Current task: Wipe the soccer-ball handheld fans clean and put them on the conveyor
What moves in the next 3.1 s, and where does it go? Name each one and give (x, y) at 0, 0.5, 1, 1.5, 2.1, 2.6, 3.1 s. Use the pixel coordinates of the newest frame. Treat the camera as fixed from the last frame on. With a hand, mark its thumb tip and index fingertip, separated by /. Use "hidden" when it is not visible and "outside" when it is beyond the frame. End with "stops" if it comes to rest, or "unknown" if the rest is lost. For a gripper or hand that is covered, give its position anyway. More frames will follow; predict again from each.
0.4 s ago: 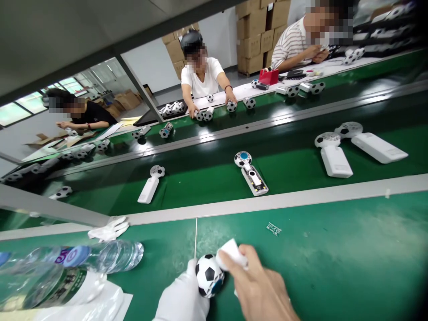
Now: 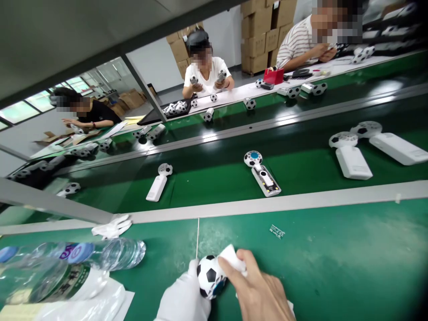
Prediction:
white sponge pad: (231, 260) (227, 262) (222, 253) (224, 252) (227, 250) (228, 248) (228, 243)
left hand: (204, 287)/(203, 272) (201, 284)/(201, 274) (200, 282)/(200, 270) (203, 283)/(199, 273) (198, 282)/(200, 276) (195, 280)/(198, 270) (197, 285)/(202, 271)
right hand: (244, 282)/(219, 258) (245, 281)/(219, 257) (235, 274)/(213, 253) (240, 272)/(215, 253) (242, 267)/(217, 252) (242, 265)/(217, 251) (246, 258)/(217, 248)

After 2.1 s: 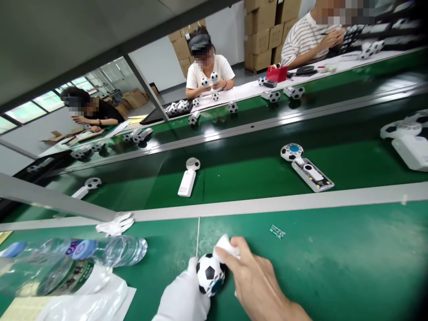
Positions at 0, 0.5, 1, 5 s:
white sponge pad: (227, 249) (228, 246) (229, 241) (219, 242)
right hand: (242, 266)/(217, 251) (242, 264)/(217, 249) (245, 258)/(217, 246) (246, 290)/(198, 266)

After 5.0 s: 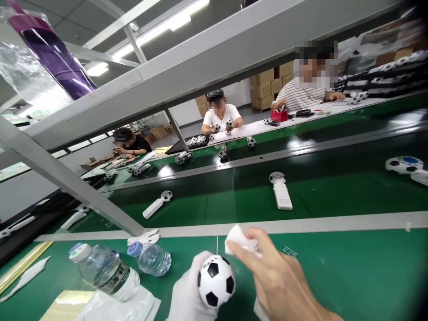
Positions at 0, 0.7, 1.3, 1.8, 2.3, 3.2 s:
soccer-ball handheld fan: hidden (215, 286) (223, 286) (222, 284) (243, 275) hidden
white sponge pad: (241, 242) (236, 261) (232, 249) (251, 239) (293, 254) outside
crumpled white cloth: hidden hidden hidden hidden outside (276, 236)
right hand: (262, 269)/(229, 250) (245, 288)/(226, 264) (252, 271)/(226, 256) (275, 262)/(244, 246) unknown

